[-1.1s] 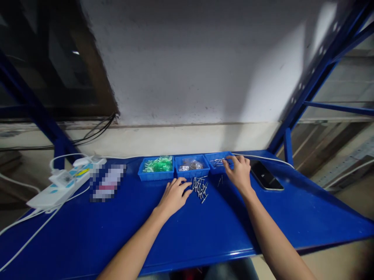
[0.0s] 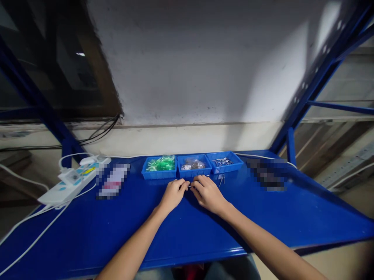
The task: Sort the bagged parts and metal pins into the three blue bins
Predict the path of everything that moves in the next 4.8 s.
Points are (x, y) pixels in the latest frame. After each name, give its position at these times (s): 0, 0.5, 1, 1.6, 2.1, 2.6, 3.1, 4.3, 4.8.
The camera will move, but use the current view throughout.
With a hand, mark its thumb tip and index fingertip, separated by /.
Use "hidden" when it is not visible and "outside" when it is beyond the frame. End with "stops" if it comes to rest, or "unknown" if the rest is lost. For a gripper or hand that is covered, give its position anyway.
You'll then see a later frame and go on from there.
thin metal pin: hidden hidden hidden (188, 183) (189, 181) (186, 182) (186, 180) (199, 169) (199, 170)
left hand: (188, 181)/(187, 191) (190, 181)/(191, 189) (195, 196)/(200, 188) (183, 184)/(185, 183) (184, 180)/(185, 186) (184, 179)/(185, 182) (183, 178)/(184, 180) (187, 188)/(194, 185) (185, 185)/(185, 187)
right hand: (192, 189)/(191, 188) (196, 186)/(194, 185) (212, 155)/(217, 147) (262, 184)/(271, 178) (224, 188)/(224, 180) (191, 183)/(191, 185) (189, 181)/(189, 183) (203, 172)/(201, 171) (203, 173)/(202, 174)

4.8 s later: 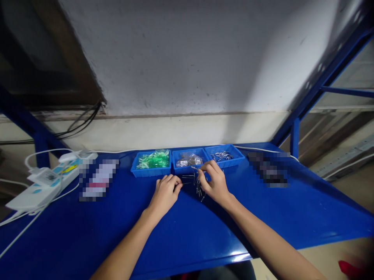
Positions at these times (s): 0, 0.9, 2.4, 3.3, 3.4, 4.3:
thin metal pin: (196, 168) (216, 156) hidden hidden hidden hidden
thin metal pin: (187, 184) (186, 179) (186, 178) (225, 157) (225, 156) hidden
thin metal pin: hidden hidden hidden (188, 178) (189, 178) (182, 185)
left hand: (180, 184)/(181, 186) (180, 179)/(181, 183) (181, 179)/(182, 179) (186, 180)/(186, 177) (186, 180)/(186, 179) (181, 177)/(180, 186)
right hand: (201, 172)/(199, 173) (214, 158)/(218, 154) (191, 178)/(191, 180) (223, 156)/(223, 151) (226, 155)/(230, 146) (186, 186)/(187, 187)

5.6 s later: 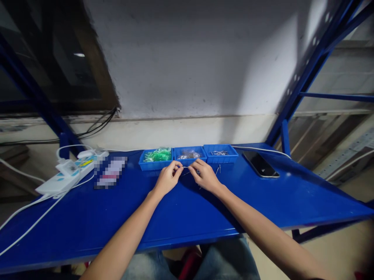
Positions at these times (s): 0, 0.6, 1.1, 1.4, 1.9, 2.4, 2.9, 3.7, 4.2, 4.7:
left hand: (182, 168)/(182, 168) (188, 174)/(188, 175) (185, 169)/(187, 166) (185, 167)/(186, 165) (186, 167)/(187, 169) stops
right hand: (190, 168)/(190, 172) (221, 149)/(222, 148) (190, 173)/(188, 172) (190, 172)/(190, 173) (191, 168)/(191, 170) (191, 169)/(191, 171) (192, 167)/(191, 168) stops

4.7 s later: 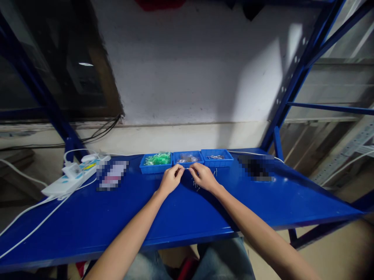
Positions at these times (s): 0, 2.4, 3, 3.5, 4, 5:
thin metal pin: hidden hidden (187, 174) (187, 169) (187, 169) (200, 159)
left hand: (183, 169)/(184, 172) (185, 177)/(187, 177) (183, 176)/(185, 176) (183, 170)/(184, 172) (183, 169)/(185, 170) (188, 179)/(184, 176)
right hand: (190, 170)/(189, 171) (168, 175)/(164, 172) (190, 175)/(188, 175) (190, 170)/(190, 171) (190, 170)/(189, 171) (202, 158)/(202, 162)

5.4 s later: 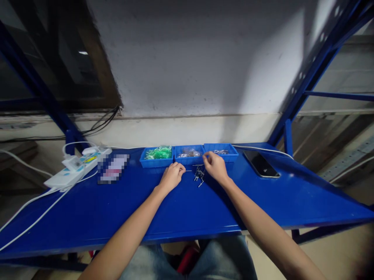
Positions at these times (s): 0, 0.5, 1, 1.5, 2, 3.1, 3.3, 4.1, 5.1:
thin metal pin: (188, 171) (189, 165) (189, 164) (189, 164) (215, 150) hidden hidden hidden hidden
thin metal pin: hidden hidden hidden hidden hidden (190, 164) (189, 165) (215, 147) hidden
left hand: (183, 169)/(185, 172) (187, 166)/(188, 166) (186, 165)/(187, 165) (185, 164)/(187, 165) (197, 178)/(195, 176) (186, 165)/(188, 166) (186, 165)/(189, 168) (196, 172)/(194, 172) (191, 165)/(192, 165)
right hand: (204, 157)/(203, 157) (192, 167)/(191, 168) (192, 165)/(190, 167) (191, 165)/(191, 167) (218, 147)/(218, 149) (192, 166)/(192, 167) (192, 167)/(191, 167) (214, 148)/(215, 148) (198, 163)/(196, 165)

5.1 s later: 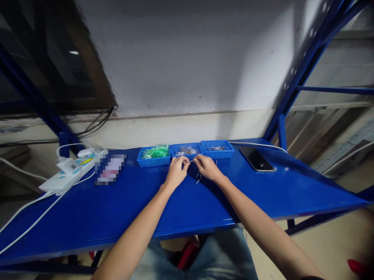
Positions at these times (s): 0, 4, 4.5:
left hand: (188, 162)/(189, 162) (179, 165)/(182, 168) (180, 163)/(181, 165)
right hand: (195, 160)/(193, 162) (190, 159)/(189, 155) (186, 164)/(186, 166)

